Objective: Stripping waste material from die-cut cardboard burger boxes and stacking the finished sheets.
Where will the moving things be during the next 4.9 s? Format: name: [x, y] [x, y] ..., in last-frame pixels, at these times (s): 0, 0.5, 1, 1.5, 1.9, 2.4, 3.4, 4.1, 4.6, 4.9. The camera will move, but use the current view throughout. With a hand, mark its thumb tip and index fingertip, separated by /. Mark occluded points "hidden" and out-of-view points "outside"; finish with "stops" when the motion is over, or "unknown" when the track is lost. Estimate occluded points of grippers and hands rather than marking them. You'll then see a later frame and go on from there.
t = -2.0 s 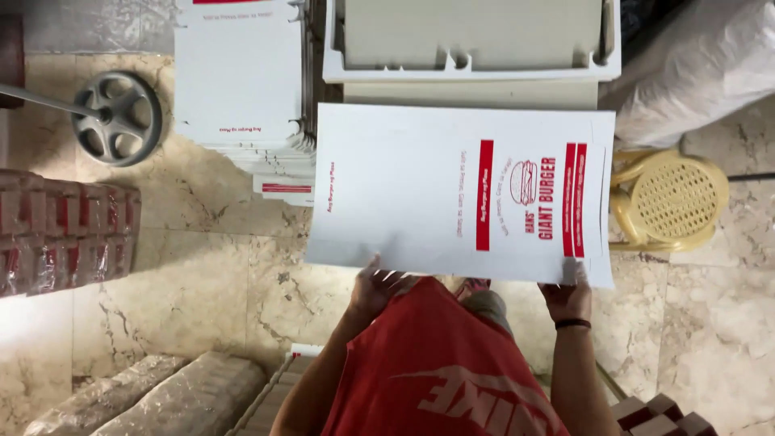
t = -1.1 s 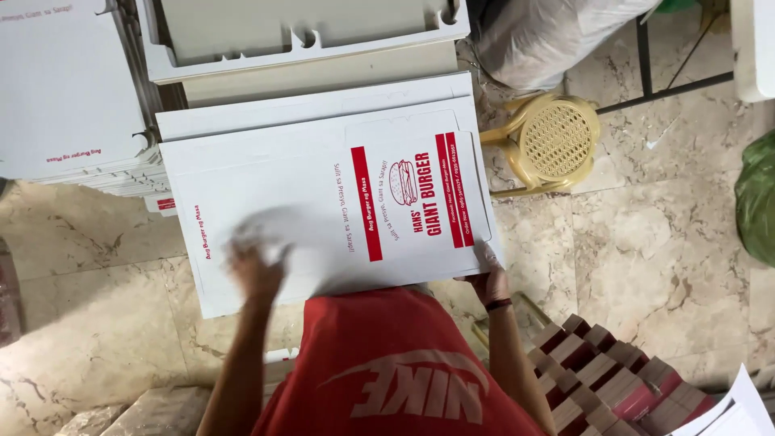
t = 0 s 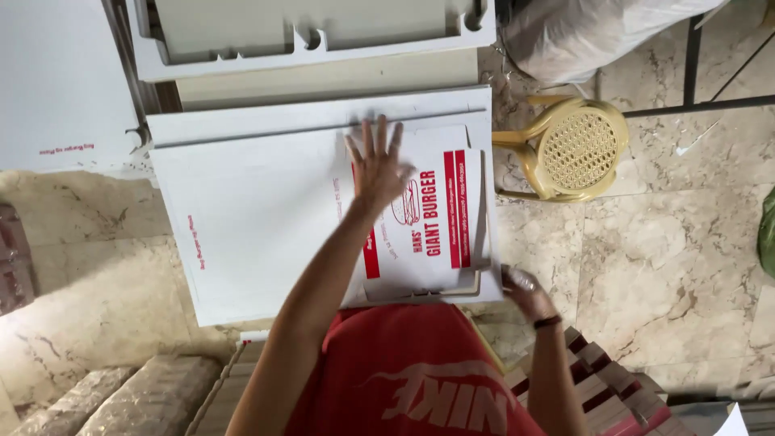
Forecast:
bunch of printed burger box sheets: [329, 216] [324, 215] [322, 199] [328, 205] [334, 203] [347, 201] [342, 207] [334, 212] stops
left hand: [414, 172]/[402, 130] [399, 184]/[411, 141] [398, 206]/[425, 163] [363, 258]/[394, 233] [332, 281]/[371, 272] [342, 280]/[378, 283] [327, 273]/[372, 270] [337, 271]/[380, 255] [323, 269]/[366, 256] [333, 259]/[364, 253]
right hand: [499, 271]/[496, 259] [467, 124]/[469, 157] [443, 118]/[447, 141] [495, 267]/[498, 267] [357, 285]/[358, 299] [360, 282]/[360, 293] [361, 282]/[365, 285] [348, 282]/[336, 309] [350, 281]/[341, 300] [341, 287]/[328, 308]

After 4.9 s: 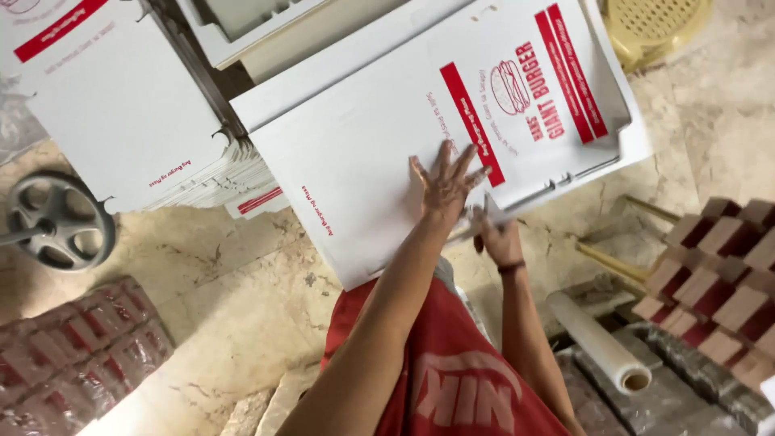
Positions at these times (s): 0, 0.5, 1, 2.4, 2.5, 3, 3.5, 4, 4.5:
bunch of printed burger box sheets: [442, 136] [439, 146] [440, 162] [447, 154] [457, 145] [466, 187] [492, 265] [493, 296] [487, 179]
left hand: [454, 187]/[485, 166] [406, 222]/[420, 199] [348, 272]/[375, 229] [334, 208]/[354, 178] [357, 193]/[366, 155] [341, 202]/[343, 201] [377, 178]/[346, 97] [300, 176]/[318, 161] [235, 209]/[226, 202]
right hand: [474, 210]/[468, 238] [483, 225]/[488, 231] [375, 273]/[372, 280] [352, 287]/[352, 270] [351, 289]/[348, 285] [450, 310]/[451, 305] outside [685, 430]/[695, 401] [719, 115]/[717, 94]

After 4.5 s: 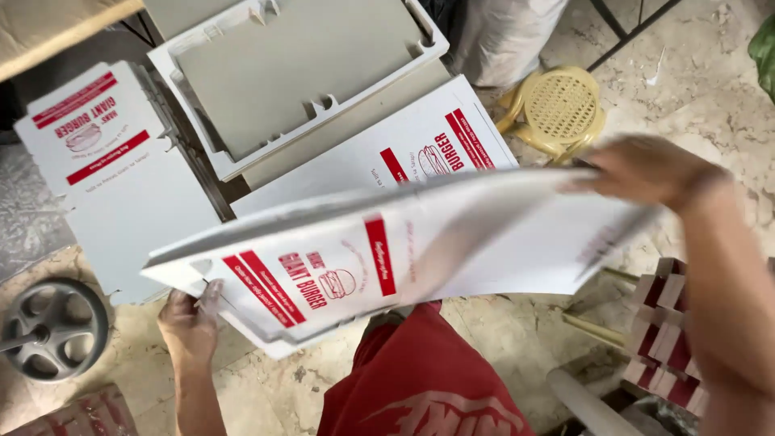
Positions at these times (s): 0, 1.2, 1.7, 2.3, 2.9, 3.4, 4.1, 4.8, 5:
bunch of printed burger box sheets: [412, 248] [402, 185] [402, 194] [418, 180] [424, 181] [427, 181] [398, 203] [378, 206] [379, 210]
left hand: [213, 285]/[206, 280] [366, 272]/[316, 272] [502, 219]/[506, 181] [499, 219]/[501, 176] [508, 231]/[508, 188] [492, 225]/[498, 183] [432, 256]/[430, 223] [399, 264]/[421, 227] [400, 269]/[420, 230]
right hand: [559, 193]/[563, 180] [515, 197]/[527, 208] [518, 208]/[535, 209] [519, 215]/[542, 228] [525, 221]/[527, 240] [524, 214]/[524, 231] [520, 240]/[501, 256] [421, 275]/[423, 295] [431, 283]/[425, 296]

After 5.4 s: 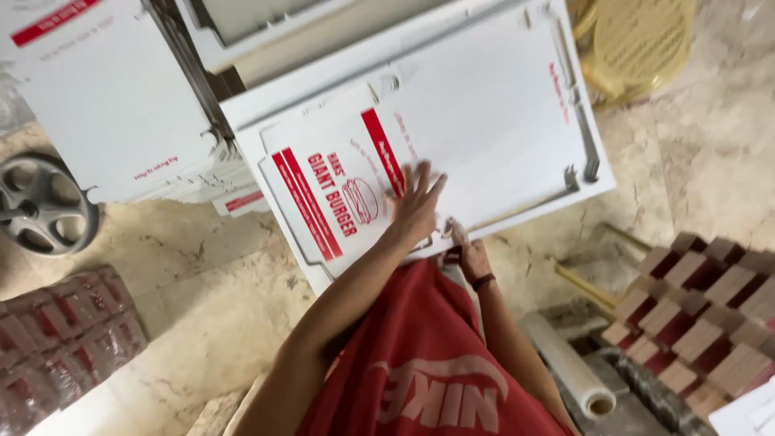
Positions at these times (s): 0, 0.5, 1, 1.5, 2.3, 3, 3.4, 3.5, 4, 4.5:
bunch of printed burger box sheets: [418, 145] [426, 164] [418, 156] [428, 151] [420, 160] [424, 155] stops
white cardboard waste frame: hidden hidden hidden hidden [419, 157] [420, 163] [418, 133] [406, 129] [383, 84] [432, 154]
left hand: [426, 213]/[439, 173] [319, 254]/[297, 249] [327, 251]/[312, 259] [321, 255]/[313, 256] [295, 229]/[288, 231] [288, 236]/[278, 238] [226, 235]/[226, 248] [211, 236]/[214, 257] [113, 222]/[117, 247] [277, 223]/[265, 217]
right hand: [455, 226]/[444, 235] [585, 181]/[581, 192] [594, 142]/[591, 135] [581, 141]/[588, 129] [569, 73]/[588, 56] [584, 88]/[591, 72] [677, 18]/[676, 2] [688, 2]/outside outside [568, 81]/[577, 60]

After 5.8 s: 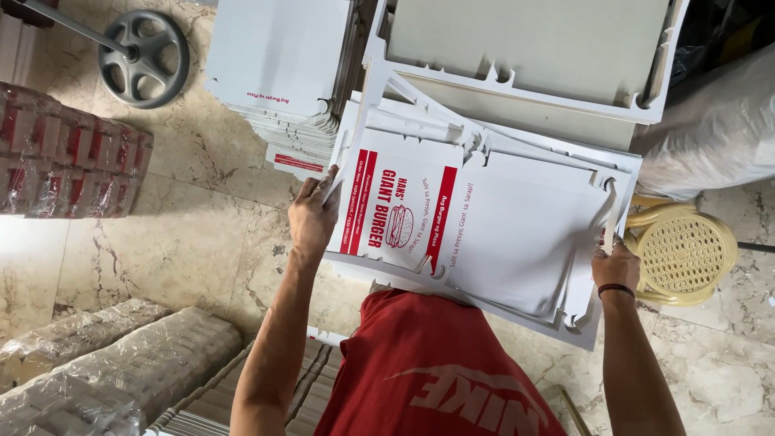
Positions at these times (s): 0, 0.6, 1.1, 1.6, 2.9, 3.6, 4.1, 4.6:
white cardboard waste frame: [470, 212] [470, 223] [451, 214] [474, 216] [454, 209] [477, 220] [472, 213] [453, 210]
left hand: [339, 185]/[333, 168] [326, 192]/[322, 180] [324, 206]/[315, 193] [351, 147]/[326, 114] [363, 120]/[359, 100] [324, 229]/[321, 231] [334, 228]/[323, 224] [315, 239]/[303, 213]
right hand: [602, 252]/[611, 238] [601, 242]/[619, 237] [608, 256]/[619, 250] [605, 248]/[616, 243] [605, 252]/[617, 254] [603, 267]/[617, 251] [585, 277]/[608, 261] [589, 289]/[601, 283]

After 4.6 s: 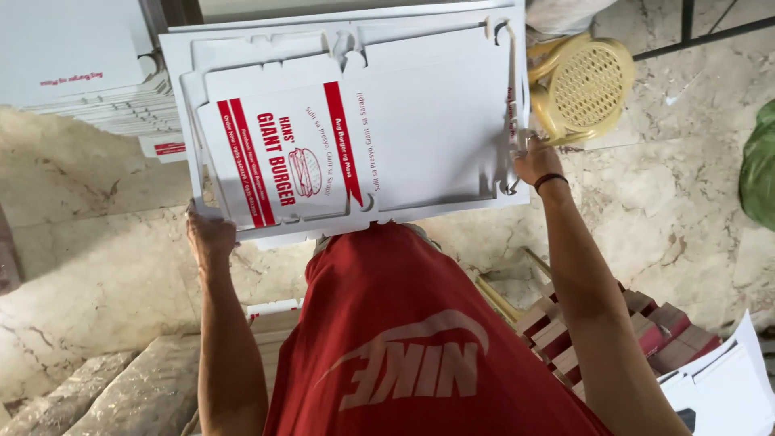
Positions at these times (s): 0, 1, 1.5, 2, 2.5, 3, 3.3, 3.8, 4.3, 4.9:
white cardboard waste frame: [357, 131] [361, 129] [381, 136] [388, 112] [387, 62] outside outside outside outside outside
left hand: [224, 225]/[195, 202] [231, 185]/[198, 179] [208, 161]/[202, 165] [175, 166]/[175, 161] [164, 106]/[150, 98] outside outside outside outside outside
right hand: [517, 156]/[526, 145] [527, 131]/[527, 131] [522, 112]/[529, 116] [551, 84]/[558, 90] [573, 32]/[584, 41] outside outside outside outside outside

